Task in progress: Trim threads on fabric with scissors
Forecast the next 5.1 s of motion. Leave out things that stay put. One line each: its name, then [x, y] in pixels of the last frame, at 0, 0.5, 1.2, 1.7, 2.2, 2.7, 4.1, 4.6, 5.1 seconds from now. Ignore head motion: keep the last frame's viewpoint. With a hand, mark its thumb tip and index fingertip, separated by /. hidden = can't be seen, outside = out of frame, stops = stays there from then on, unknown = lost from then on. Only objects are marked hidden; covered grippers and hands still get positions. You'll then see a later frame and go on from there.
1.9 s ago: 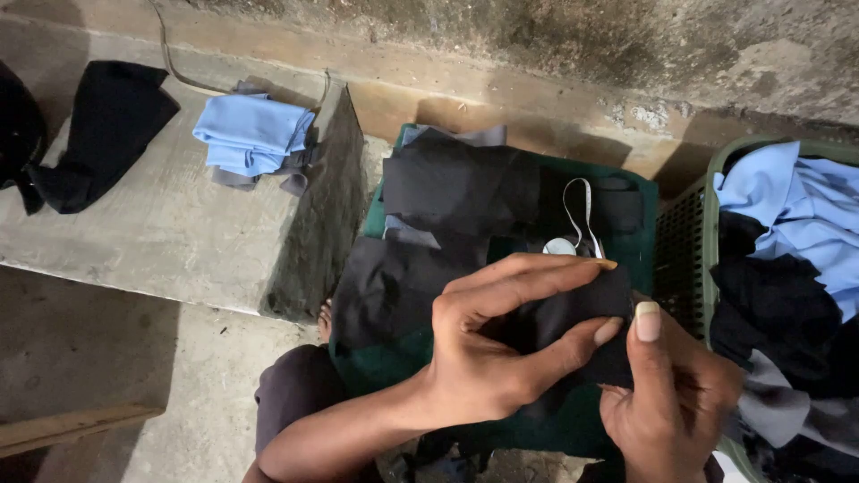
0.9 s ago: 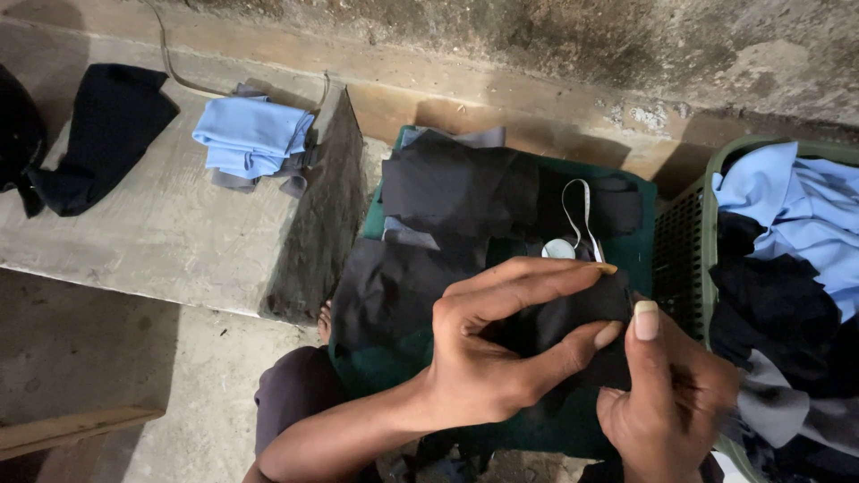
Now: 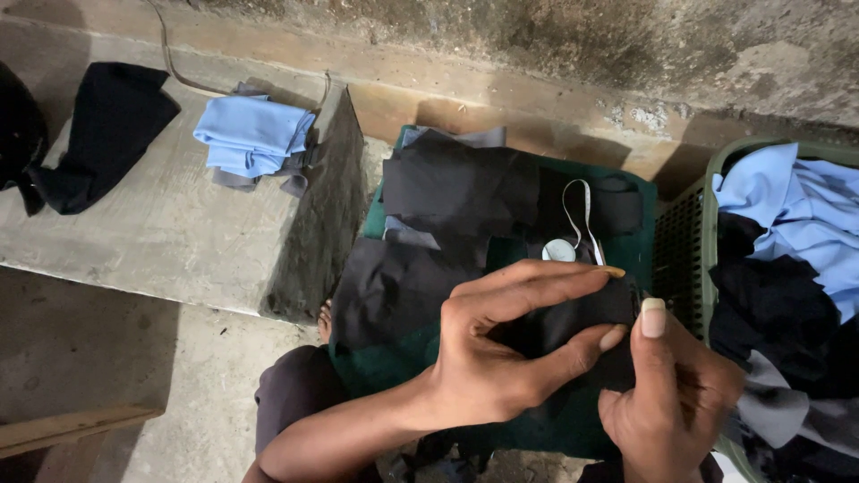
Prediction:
dark gray fabric piece: [574, 322] [575, 323] [577, 325] [578, 325] [578, 323] [568, 314] [544, 302] [552, 301] [555, 301]
small metal thread snips: [636, 301] [641, 297] [642, 298] [642, 297] [653, 299] [662, 302] [665, 349] [624, 318] [619, 309]
left hand: [613, 335]/[603, 274] [616, 339]/[606, 278] [618, 344]/[610, 283] [618, 342]/[613, 284] [616, 342]/[610, 281] [610, 328]/[609, 266] [591, 311]/[572, 255] stops
right hand: [649, 310]/[606, 333] [647, 312]/[613, 362] [649, 310]/[630, 375] [648, 309]/[613, 354] [650, 309]/[616, 353] [649, 312]/[638, 287] [609, 327]/[625, 372] [649, 318]/[603, 300] [634, 312]/[596, 360]

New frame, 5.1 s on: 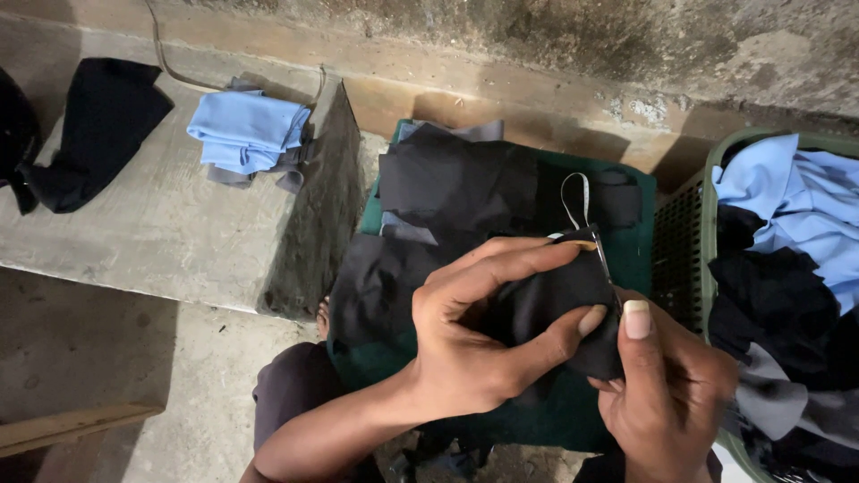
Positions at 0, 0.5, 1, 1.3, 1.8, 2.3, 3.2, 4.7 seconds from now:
dark gray fabric piece: [553, 299] [552, 299] [553, 301] [553, 302] [554, 305] [555, 304] [564, 308] [580, 320]
small metal thread snips: [617, 306] hidden hidden hidden hidden hidden [626, 292] [639, 288]
left hand: [593, 311]/[574, 251] [595, 313]/[574, 249] [596, 313]/[574, 249] [599, 318]/[576, 251] [600, 320]/[579, 251] [601, 318]/[581, 251] [605, 321]/[594, 253] [619, 350]/[609, 259]
right hand: [632, 309]/[595, 358] [630, 310]/[596, 357] [633, 311]/[602, 368] [632, 311]/[596, 366] [633, 309]/[601, 363] [635, 309]/[593, 338] [653, 297]/[614, 280] [661, 299]/[627, 292]

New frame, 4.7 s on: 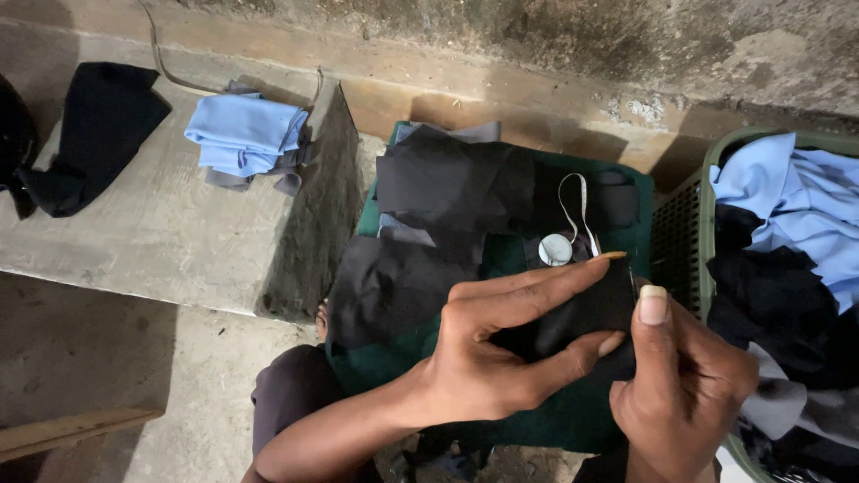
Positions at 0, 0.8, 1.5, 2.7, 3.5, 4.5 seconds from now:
dark gray fabric piece: [574, 319] [575, 319] [576, 319] [579, 342] [581, 351] [583, 353]
small metal thread snips: [634, 287] [634, 284] [632, 281] [628, 336] [617, 308] hidden
left hand: [612, 349]/[601, 259] [613, 347]/[604, 260] [613, 345]/[604, 258] [576, 292]/[543, 232] [587, 305]/[553, 245] [584, 308]/[553, 244]
right hand: [655, 298]/[621, 291] [651, 294]/[618, 298] [653, 297]/[619, 298] [625, 319]/[672, 319] [637, 307]/[625, 376] [637, 304]/[622, 368]

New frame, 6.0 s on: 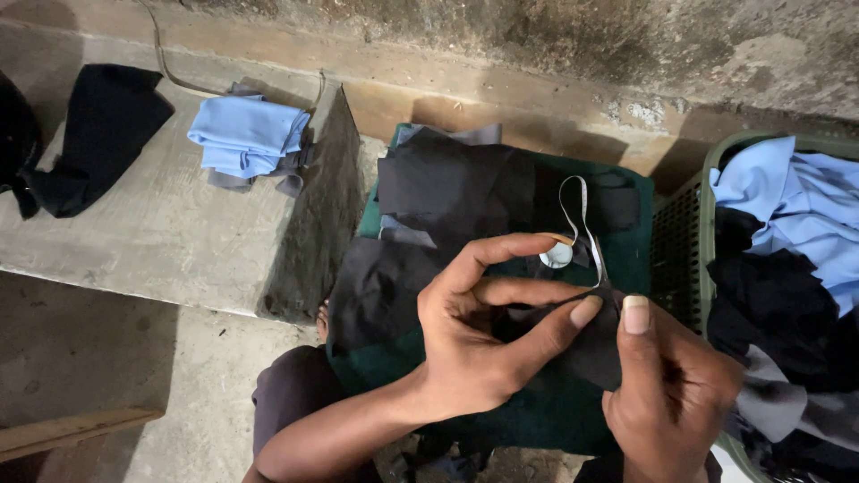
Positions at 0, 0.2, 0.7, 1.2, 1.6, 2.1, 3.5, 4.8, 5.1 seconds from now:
dark gray fabric piece: [582, 356] [583, 355] [582, 359] [584, 356] [583, 355] [581, 354] [590, 355] [511, 357] [515, 380]
small metal thread snips: hidden hidden hidden hidden [619, 311] hidden [638, 325] [723, 293] [648, 328]
left hand: [590, 309]/[555, 244] [592, 309]/[556, 243] [590, 311]/[558, 244] [590, 311]/[558, 241] [590, 308]/[555, 239] [587, 306]/[553, 242] [591, 309]/[562, 231] [577, 306]/[557, 226] [586, 348]/[574, 243]
right hand: [637, 307]/[607, 356] [639, 306]/[614, 369] [632, 307]/[605, 363] [637, 311]/[615, 369] [642, 307]/[613, 361] [635, 305]/[622, 375] [701, 316]/[607, 281] [666, 278]/[681, 261] [590, 322]/[580, 306]

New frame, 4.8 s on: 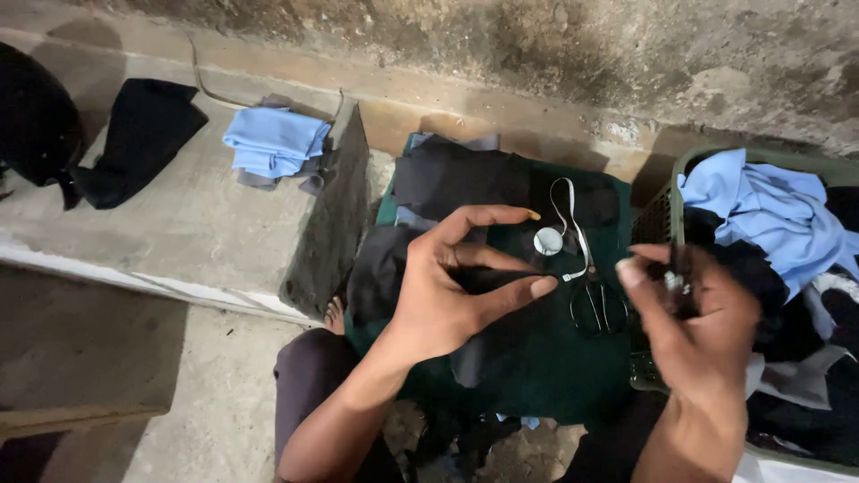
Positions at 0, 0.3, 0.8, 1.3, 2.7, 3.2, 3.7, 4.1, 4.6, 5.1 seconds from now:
dark gray fabric piece: [494, 329] [499, 352] [501, 322] [485, 304] [435, 290] [420, 291] stops
small metal thread snips: [676, 279] hidden hidden [614, 435] hidden hidden hidden hidden outside hidden
left hand: [547, 284]/[529, 219] [555, 318]/[543, 233] [518, 347]/[507, 290] [385, 321]/[461, 345] [464, 300]/[448, 330] [449, 293]/[435, 328] [441, 292]/[434, 293] [437, 294]/[435, 308] [437, 295]/[430, 337] [439, 303]/[429, 288]
right hand: [629, 268]/[642, 253] [562, 303]/[554, 290] [564, 300]/[569, 316] [572, 280]/[570, 299] [527, 328]/[521, 338] [538, 311]/[522, 313] [534, 317]/[515, 315] [547, 313]/[535, 327] [536, 313]/[530, 331] [497, 330]/[496, 341]

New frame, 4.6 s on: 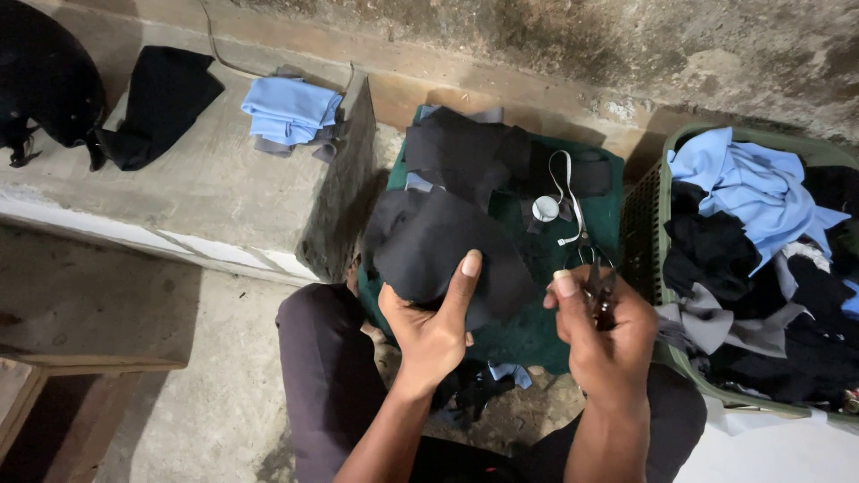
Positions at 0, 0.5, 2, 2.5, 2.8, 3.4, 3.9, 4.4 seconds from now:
dark gray fabric piece: [450, 252] [451, 251] [438, 263] [460, 286] [478, 307] [494, 325] [479, 207] [485, 155]
small metal thread snips: [600, 297] [573, 303] [567, 305] [565, 310] [566, 313] hidden hidden hidden
left hand: [473, 257]/[463, 297] [475, 263]/[466, 250] [467, 255]/[467, 226] [487, 281]/[493, 257] [509, 300]/[512, 301] [516, 300]/[518, 303] [448, 166]/[451, 172] [445, 133]/[437, 139]
right hand: [563, 280]/[554, 298] [526, 294]/[523, 306] [558, 295]/[554, 310] [553, 304]/[567, 303] [550, 289]/[556, 282] [539, 273]/[523, 265] [524, 213]/[531, 220] [525, 150]/[533, 148]

